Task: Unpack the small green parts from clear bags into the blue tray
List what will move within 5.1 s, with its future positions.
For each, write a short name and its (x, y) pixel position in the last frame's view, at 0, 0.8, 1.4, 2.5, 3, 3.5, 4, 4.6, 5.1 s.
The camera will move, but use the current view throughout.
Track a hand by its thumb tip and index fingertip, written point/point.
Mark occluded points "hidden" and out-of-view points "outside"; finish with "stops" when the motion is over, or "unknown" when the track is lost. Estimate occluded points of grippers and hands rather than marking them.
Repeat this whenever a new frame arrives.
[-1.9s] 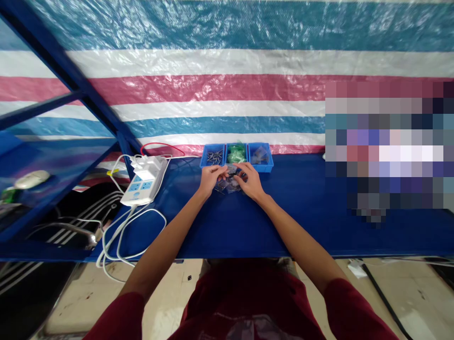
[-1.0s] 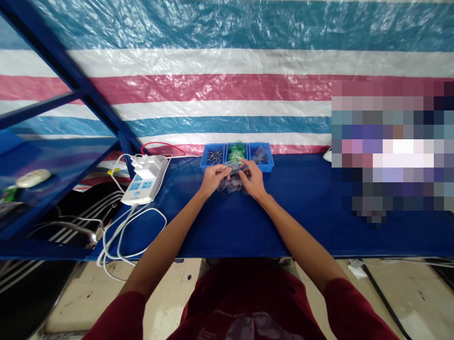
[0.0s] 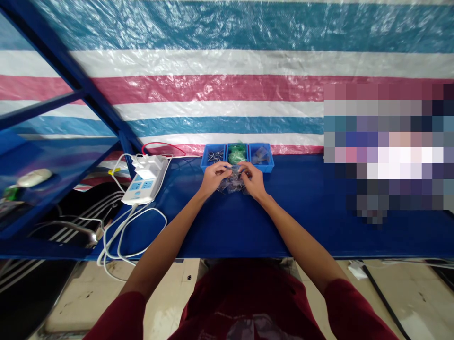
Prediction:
right hand: (241, 172)/(236, 166) (235, 170)/(234, 174) (236, 170)/(235, 173) (240, 183)/(237, 177) (239, 177)/(234, 179) (239, 170)/(236, 170) (237, 171)/(237, 176) (235, 174)/(236, 178) (236, 173)/(236, 175)

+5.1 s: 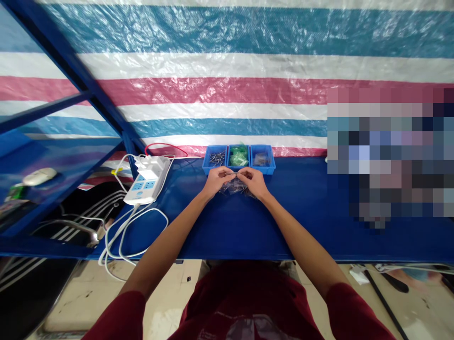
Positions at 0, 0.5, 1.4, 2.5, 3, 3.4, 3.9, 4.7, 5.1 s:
small clear plastic bag: (236, 176) (234, 174) (237, 174) (235, 177) (234, 176) (258, 158) (261, 159) (261, 159) hidden
left hand: (236, 175)/(232, 176) (233, 170)/(230, 178) (235, 173)/(233, 177) (235, 174)/(236, 174) (234, 173)/(233, 169) (226, 167)/(228, 167) (239, 187)/(238, 182) (238, 184)/(237, 176) (235, 177)/(237, 177)
right hand: (237, 175)/(237, 176) (236, 178)/(233, 169) (239, 175)/(235, 172) (235, 177)/(237, 180) (235, 177)/(235, 178) (252, 160)/(250, 164) (245, 180)/(247, 180) (247, 177)/(246, 179) (240, 176)/(239, 177)

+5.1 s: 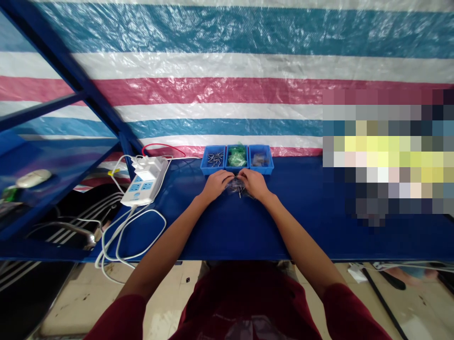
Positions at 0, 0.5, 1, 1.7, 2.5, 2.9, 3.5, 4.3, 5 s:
small dark metal screw: (236, 177) (235, 174) (233, 172) (217, 158) hidden hidden hidden hidden hidden
small dark metal screw: (240, 195) (240, 195) (240, 195) (240, 195) (234, 198) (234, 176) (236, 175) (234, 173) (229, 170)
left hand: (233, 177)/(235, 178) (234, 175)/(231, 177) (231, 170)/(230, 172) (218, 158)/(218, 156) (228, 174)/(231, 175) (227, 172)/(230, 169) (233, 177)/(234, 175) (232, 171)/(231, 172) (229, 170)/(232, 169)
right hand: (238, 177)/(237, 177) (238, 175)/(235, 177) (235, 173)/(236, 179) (240, 171)/(239, 178) (237, 196)/(234, 198) (237, 178)/(234, 178) (237, 173)/(238, 175) (237, 174)/(238, 179) (242, 169)/(239, 175)

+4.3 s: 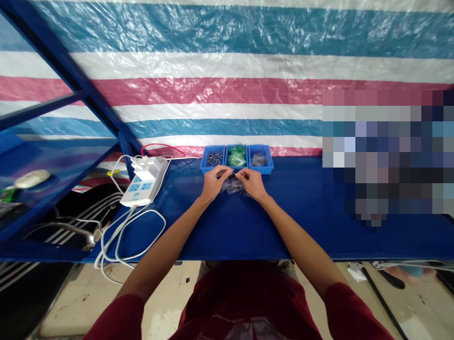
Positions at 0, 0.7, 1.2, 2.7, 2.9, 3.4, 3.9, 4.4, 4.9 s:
small clear plastic bag: hidden hidden hidden (234, 182) (238, 177) (237, 176) (236, 172) (234, 172) (236, 176)
left hand: (231, 171)/(231, 172) (229, 170)/(232, 169) (232, 173)/(230, 170) (229, 191)/(225, 185) (230, 189)/(226, 183) (235, 177)/(234, 179) (236, 177)/(231, 168) (232, 174)/(227, 166) (236, 177)/(234, 176)
right hand: (236, 174)/(237, 179) (241, 169)/(239, 175) (234, 174)/(232, 177) (237, 178)/(236, 182) (240, 172)/(239, 175) (238, 171)/(236, 170) (236, 172)/(243, 168) (237, 176)/(233, 172) (237, 173)/(237, 175)

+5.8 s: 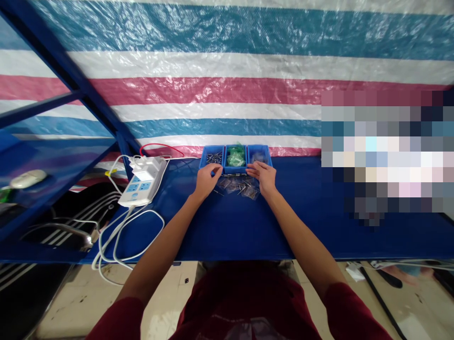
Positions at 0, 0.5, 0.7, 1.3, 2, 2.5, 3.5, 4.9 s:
small dark metal screw: hidden hidden hidden (236, 175) (235, 174) (235, 173) (233, 172) (226, 170)
left hand: (222, 170)/(224, 170) (226, 190)/(224, 187) (222, 196)/(219, 192) (234, 177)/(233, 177) (232, 174)/(231, 177) (232, 173)/(232, 174) (230, 172)/(232, 172) (225, 169)/(227, 168)
right hand: (253, 160)/(254, 162) (244, 186)/(240, 187) (244, 190)/(240, 189) (237, 175)/(236, 179) (238, 170)/(239, 178) (237, 172)/(237, 178) stops

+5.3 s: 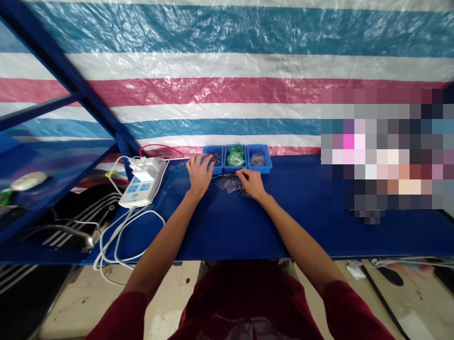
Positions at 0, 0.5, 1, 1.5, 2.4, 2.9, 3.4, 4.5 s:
left hand: (214, 162)/(215, 159) (215, 178)/(214, 179) (234, 176)/(235, 177) (233, 174)/(233, 173) (231, 172)/(230, 173) (232, 173)/(234, 173) (231, 172)/(232, 170) (230, 178)/(228, 177)

